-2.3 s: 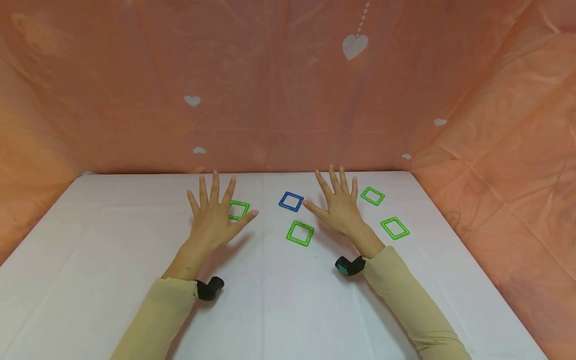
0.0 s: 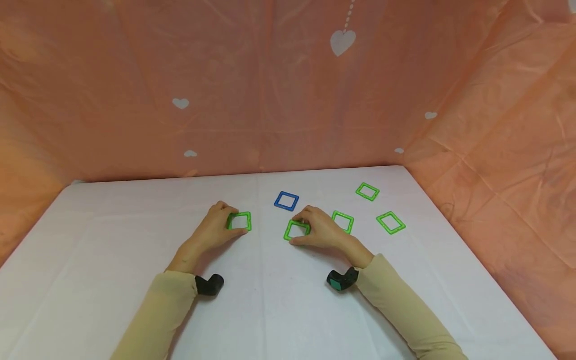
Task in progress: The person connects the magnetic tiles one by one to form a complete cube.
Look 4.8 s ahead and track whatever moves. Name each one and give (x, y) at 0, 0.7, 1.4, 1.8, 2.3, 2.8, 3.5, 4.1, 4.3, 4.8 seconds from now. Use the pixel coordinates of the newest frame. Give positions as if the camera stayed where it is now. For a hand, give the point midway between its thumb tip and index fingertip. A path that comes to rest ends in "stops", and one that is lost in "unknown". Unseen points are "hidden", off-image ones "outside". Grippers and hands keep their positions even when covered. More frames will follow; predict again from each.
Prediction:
green square magnetic tile: (239, 221) (254, 227) (265, 228) stops
green square magnetic tile: (298, 231) (294, 226) (291, 224) (290, 222) (289, 221) (285, 221) stops
left hand: (238, 222) (253, 228) (262, 229) (264, 229) (264, 229) (264, 229) (263, 229) (264, 230) (262, 231) (259, 234)
right hand: (288, 233) (286, 225) (283, 219) (284, 216) (284, 216) (281, 218) (281, 218) (285, 213) stops

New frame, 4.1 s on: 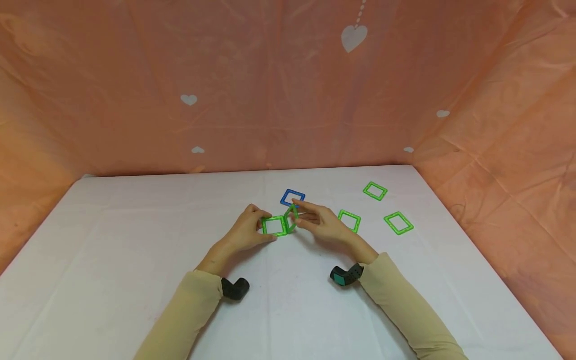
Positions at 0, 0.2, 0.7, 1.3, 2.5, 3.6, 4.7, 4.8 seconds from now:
green square magnetic tile: (291, 218) (291, 218) (290, 217) (289, 216) (283, 212) stops
right hand: (291, 211) (292, 211) (292, 211) (292, 210) (288, 205) (285, 205) (287, 201) (290, 199)

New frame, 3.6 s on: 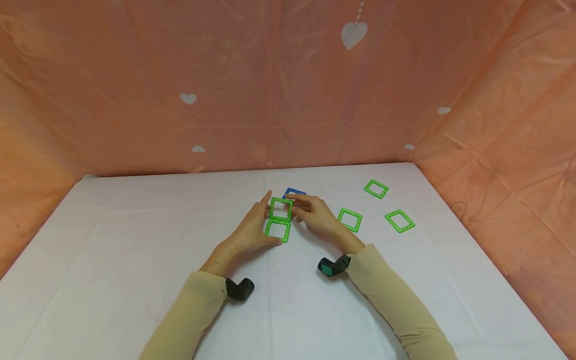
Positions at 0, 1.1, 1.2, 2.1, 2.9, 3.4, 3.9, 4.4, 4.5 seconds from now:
right hand: (285, 203) (288, 200) (291, 198) (292, 197) (293, 198) (295, 194) (296, 191) stops

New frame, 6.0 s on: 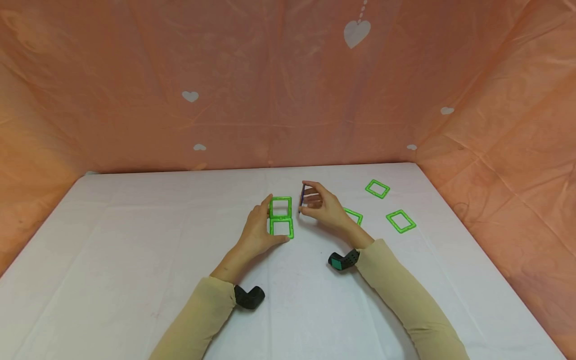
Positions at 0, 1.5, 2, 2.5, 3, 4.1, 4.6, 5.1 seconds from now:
blue and brown square magnetic tile: (301, 198) (300, 215) (300, 218) stops
right hand: (298, 197) (297, 215) (296, 218) (296, 220) (295, 221) (292, 216) stops

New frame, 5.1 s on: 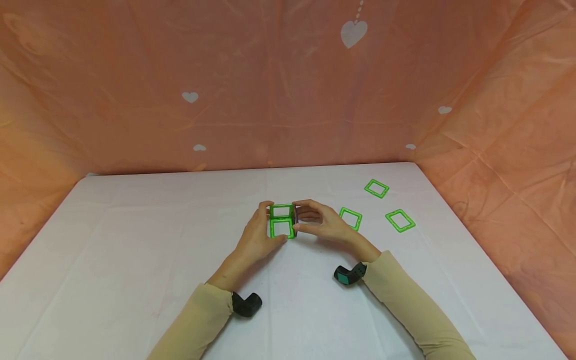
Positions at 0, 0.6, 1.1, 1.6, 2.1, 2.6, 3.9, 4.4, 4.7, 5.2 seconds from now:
green square magnetic tile: (283, 229) (283, 229) (284, 228) (285, 227) (287, 227) (288, 227) (290, 225) stops
blue and brown square magnetic tile: (295, 220) (296, 218) (296, 217) (295, 214) (295, 211) (294, 210) (291, 207) stops
left hand: (276, 219) (268, 212) (267, 212) (267, 213) (269, 213) (270, 212) (273, 209) (275, 209) stops
right hand: (291, 216) (293, 215) (293, 215) (295, 213) (298, 211) (296, 209) (294, 207) (294, 206) (297, 206) (307, 205)

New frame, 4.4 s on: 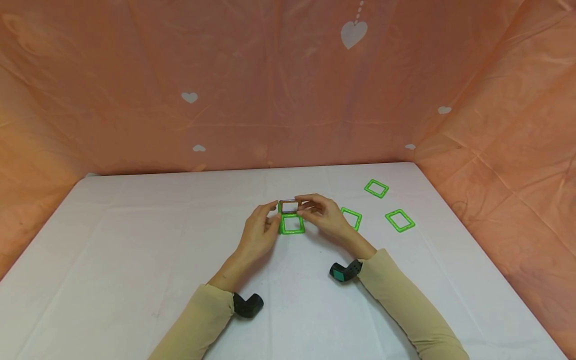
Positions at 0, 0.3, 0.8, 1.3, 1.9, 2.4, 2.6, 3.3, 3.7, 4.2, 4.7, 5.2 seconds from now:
green square magnetic tile: (350, 219) (350, 219) (350, 219) (350, 219) (350, 219) (350, 219) (349, 218) (347, 216) (342, 213) (332, 209) (326, 207) (319, 208)
right hand: (294, 206) (297, 206) (308, 205) (318, 206) (331, 210) (335, 214) (337, 215) (336, 214) (332, 209) (325, 204) (321, 202) (316, 203)

